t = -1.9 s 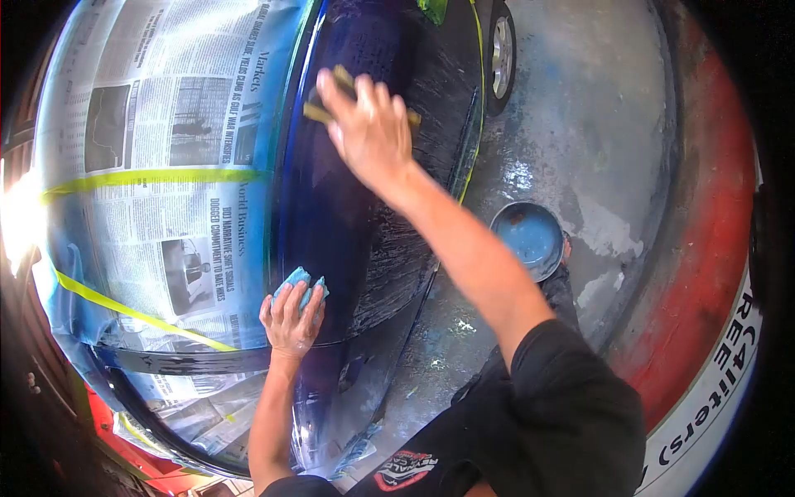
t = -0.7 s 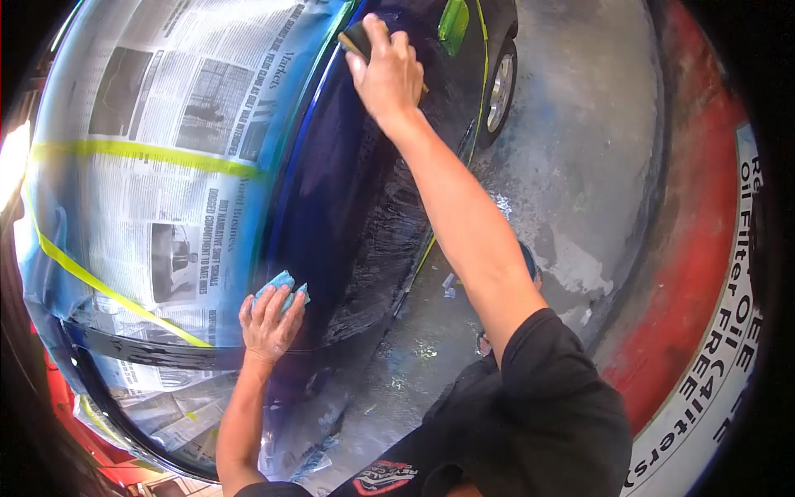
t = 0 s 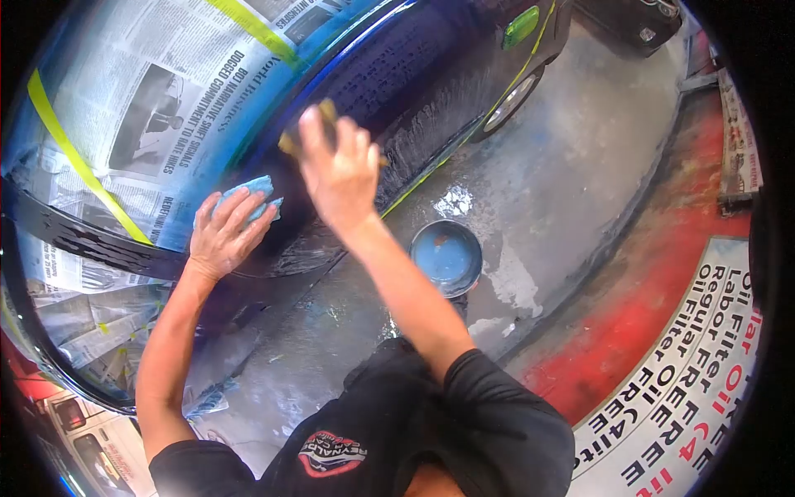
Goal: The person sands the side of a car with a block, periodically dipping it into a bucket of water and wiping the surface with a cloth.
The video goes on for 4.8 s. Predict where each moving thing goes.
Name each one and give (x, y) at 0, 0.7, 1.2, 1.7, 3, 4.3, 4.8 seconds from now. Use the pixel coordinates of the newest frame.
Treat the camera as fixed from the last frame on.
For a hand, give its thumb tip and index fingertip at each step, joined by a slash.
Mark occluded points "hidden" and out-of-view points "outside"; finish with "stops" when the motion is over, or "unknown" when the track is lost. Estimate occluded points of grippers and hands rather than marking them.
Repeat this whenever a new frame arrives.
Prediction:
black sanding block with yellow sandpaper: (313, 134) (320, 118) (366, 106) (440, 20) (469, 11) (468, 18) (470, 48)
right hand: (320, 132)/(328, 96) (324, 117)/(339, 72) (349, 116)/(364, 72) (417, 34)/(452, 3) (445, 24)/outside (441, 26)/(483, 8) (442, 56)/(488, 45)

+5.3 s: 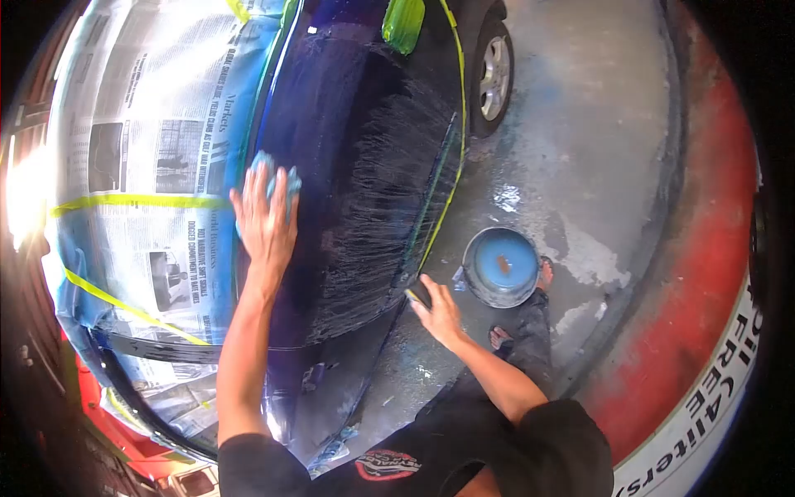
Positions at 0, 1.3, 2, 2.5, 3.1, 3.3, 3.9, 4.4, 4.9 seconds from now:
black sanding block with yellow sandpaper: (420, 293) (277, 184) (278, 196) (289, 140) (320, 95) (327, 143) (358, 76) (334, 164) (333, 178)
light blue cloth: (270, 184) (276, 319) stops
left hand: (289, 199)/(283, 170) (293, 331)/(300, 322) stops
right hand: (414, 303)/(425, 274) (278, 203)/(262, 182) (279, 194)/(264, 162) (290, 154)/(281, 118) (308, 120)/(322, 83) (318, 158)/(331, 119) (344, 96)/(370, 65) (327, 169)/(351, 134) (324, 180)/(338, 146)

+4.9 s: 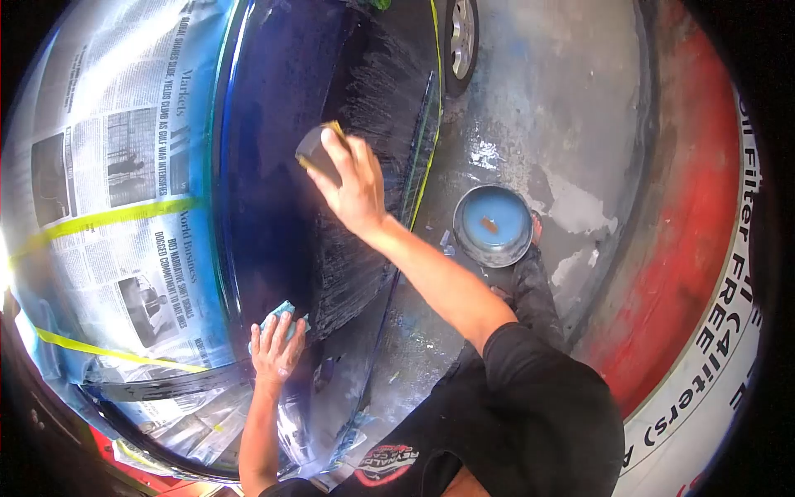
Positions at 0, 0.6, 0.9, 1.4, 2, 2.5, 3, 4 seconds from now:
black sanding block with yellow sandpaper: (320, 149) (281, 19) (259, 132) (252, 236) (250, 285) (247, 253) (264, 206) (513, 254)
light blue cloth: (281, 323) (278, 324) (275, 324) (273, 335) (265, 372) (265, 372) (271, 373) (266, 230)
left hand: (295, 335)/(302, 322) (295, 334)/(301, 323) (295, 333)/(300, 323) (289, 350)/(292, 335) (284, 372)/(274, 371) (283, 372)/(275, 370) (282, 372)/(276, 368) (296, 238)/(277, 215)
right hand: (309, 154)/(325, 110) (276, 48)/(285, 8) (267, 145)/(243, 103) (266, 240)/(237, 227) (264, 300)/(236, 299) (261, 260)/(233, 243) (271, 200)/(247, 163) (508, 266)/(515, 234)

